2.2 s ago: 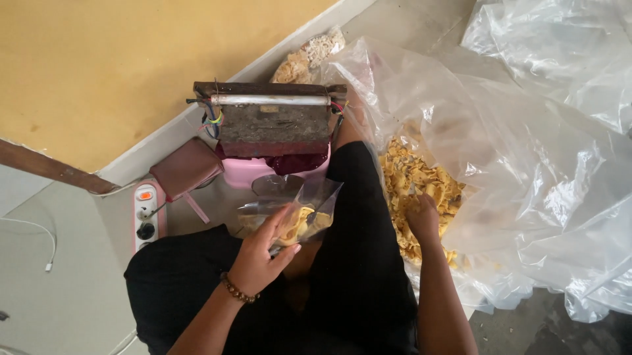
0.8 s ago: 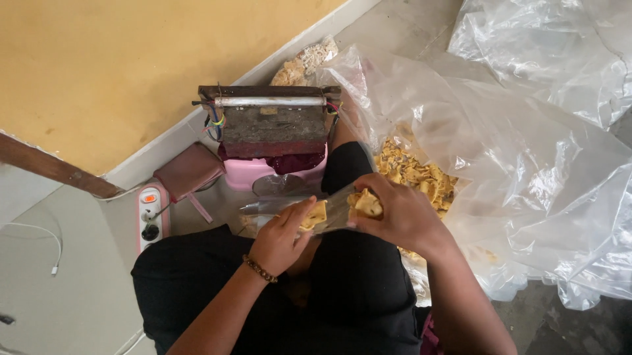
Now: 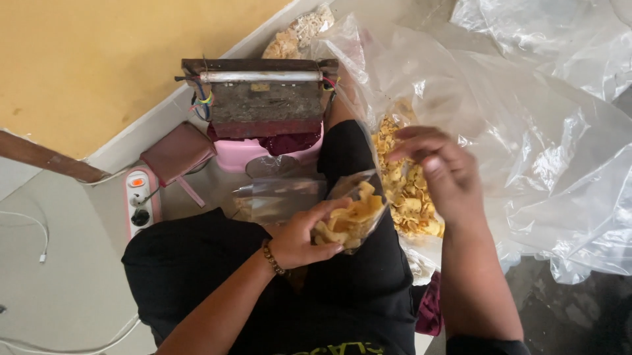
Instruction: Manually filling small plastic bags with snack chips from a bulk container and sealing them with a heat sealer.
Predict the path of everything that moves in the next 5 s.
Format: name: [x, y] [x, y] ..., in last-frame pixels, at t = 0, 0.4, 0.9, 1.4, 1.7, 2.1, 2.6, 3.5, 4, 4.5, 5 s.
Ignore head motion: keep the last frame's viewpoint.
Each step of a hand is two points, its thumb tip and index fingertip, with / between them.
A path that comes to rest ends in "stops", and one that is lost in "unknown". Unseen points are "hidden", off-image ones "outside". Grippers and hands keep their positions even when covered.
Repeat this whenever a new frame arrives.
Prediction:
small clear plastic bag: [351, 215] [302, 203] [337, 202] [327, 219] [322, 223] [306, 243] [297, 226] [289, 183] [280, 128] [278, 126] [264, 144]
handful of yellow chips: hidden hidden [415, 155] [352, 189] [328, 205] hidden hidden hidden hidden hidden hidden
left hand: [338, 246]/[344, 197] [308, 241]/[304, 206] [329, 239]/[325, 193] [320, 240]/[324, 198] [319, 240]/[323, 202] [314, 221]/[320, 197] [278, 199]/[289, 179] [265, 173]/[266, 174] [254, 87]/[255, 90] [251, 83]/[251, 85] [256, 113]/[255, 111]
right hand: [425, 152]/[404, 150] [385, 200]/[385, 185] [428, 150]/[415, 134] [365, 186]/[352, 173] [352, 197]/[344, 193] [327, 208]/[320, 206] [345, 184]/[335, 185] [316, 175]/[312, 172] [308, 85]/[306, 90] [307, 83]/[305, 88] [291, 110]/[296, 96]

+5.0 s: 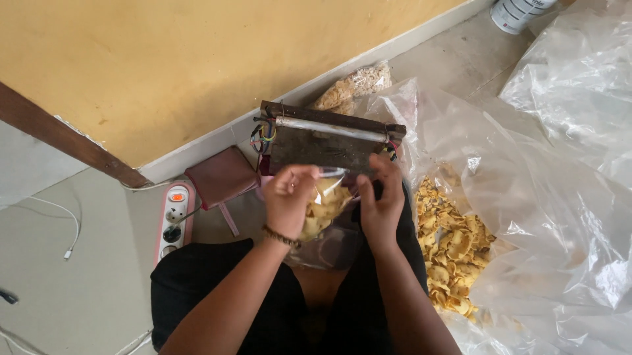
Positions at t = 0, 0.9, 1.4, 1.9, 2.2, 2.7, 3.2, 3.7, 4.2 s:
small clear plastic bag: [322, 204] outside outside hidden hidden hidden hidden hidden hidden
small clear plastic bag: hidden hidden hidden hidden hidden hidden hidden [294, 247] [287, 307]
left hand: [320, 173]/[320, 170] outside outside/[295, 354] unknown
right hand: [356, 177]/[362, 164] outside outside/[321, 349] [392, 281]/[391, 253] [426, 287]/[450, 267] [418, 270]/[433, 255] [443, 235]/[458, 223] [434, 223]/[441, 209] [411, 211]/[408, 192]

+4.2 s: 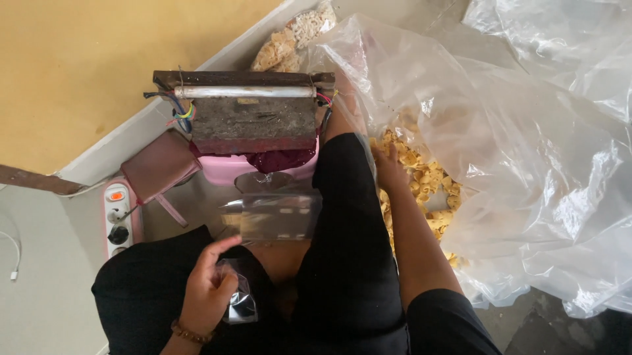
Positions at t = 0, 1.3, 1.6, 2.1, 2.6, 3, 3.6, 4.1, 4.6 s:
small clear plastic bag: [237, 294] [326, 257] [311, 259] [316, 264] [299, 241] [289, 245] [285, 243] [317, 237] [453, 214]
handful of yellow chips: hidden [334, 254] [319, 257] [313, 256] [303, 240] [289, 247] [283, 245] [314, 238] hidden
handful of yellow chips: hidden hidden hidden hidden hidden hidden [428, 176] [457, 181] [484, 212]
left hand: [233, 279]/[234, 241] [328, 265]/[335, 233] [303, 263]/[309, 219] [302, 269]/[318, 230] [283, 261]/[302, 220] [275, 266]/[288, 229] [269, 266]/[283, 228] [311, 248]/[332, 219] [463, 217]/[482, 186]
right hand: [379, 168]/[375, 147] [329, 254]/[328, 247] [320, 265]/[313, 253] [318, 258]/[317, 250] [384, 213]/[376, 204] [382, 198]/[380, 168] [412, 179]/[417, 183] [433, 186]/[442, 178] [486, 225]/[483, 214]

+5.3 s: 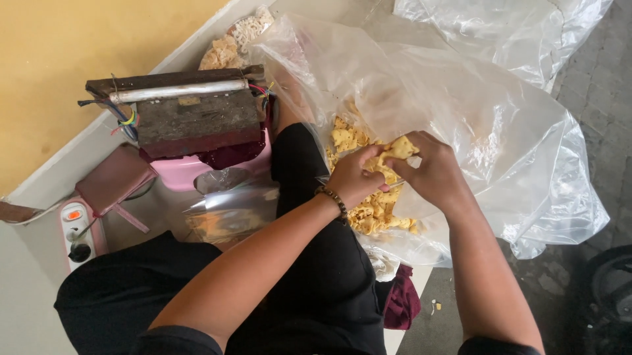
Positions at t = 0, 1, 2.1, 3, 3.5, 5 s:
small clear plastic bag: [375, 175] [373, 171] [320, 216] [313, 207] [301, 229] [273, 234]
left hand: [378, 179]/[388, 150] [362, 165]/[377, 141] [341, 229]/[339, 201] [312, 221]/[301, 161] [312, 230]/[318, 201] [278, 256]/[277, 213]
right hand: [391, 162]/[397, 148] [380, 192]/[387, 148] [349, 201]/[346, 190] [347, 190]/[349, 186] [317, 198]/[311, 195] [299, 228]/[283, 207]

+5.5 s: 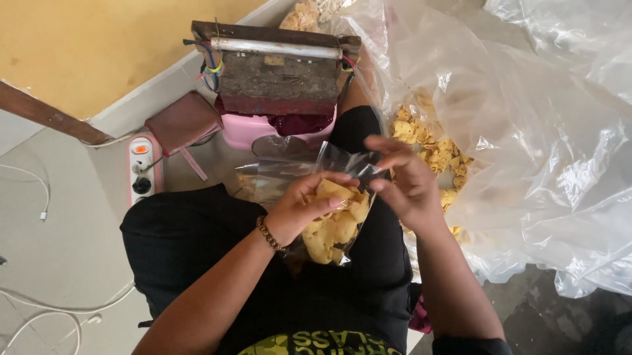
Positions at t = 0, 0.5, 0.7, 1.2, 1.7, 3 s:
small clear plastic bag: [336, 209] [327, 215] [324, 192] [315, 187] [303, 116] [296, 167]
left hand: [339, 205]/[347, 179] [311, 187]/[322, 171] [305, 183]/[310, 177] [284, 174]/[292, 161] [277, 66]/[280, 70] [294, 141]/[298, 137]
right hand: [370, 182]/[374, 170] [372, 188]/[370, 178] [371, 185]/[368, 186] [351, 190]/[356, 185] [337, 68]/[333, 70] [307, 139]/[304, 131]

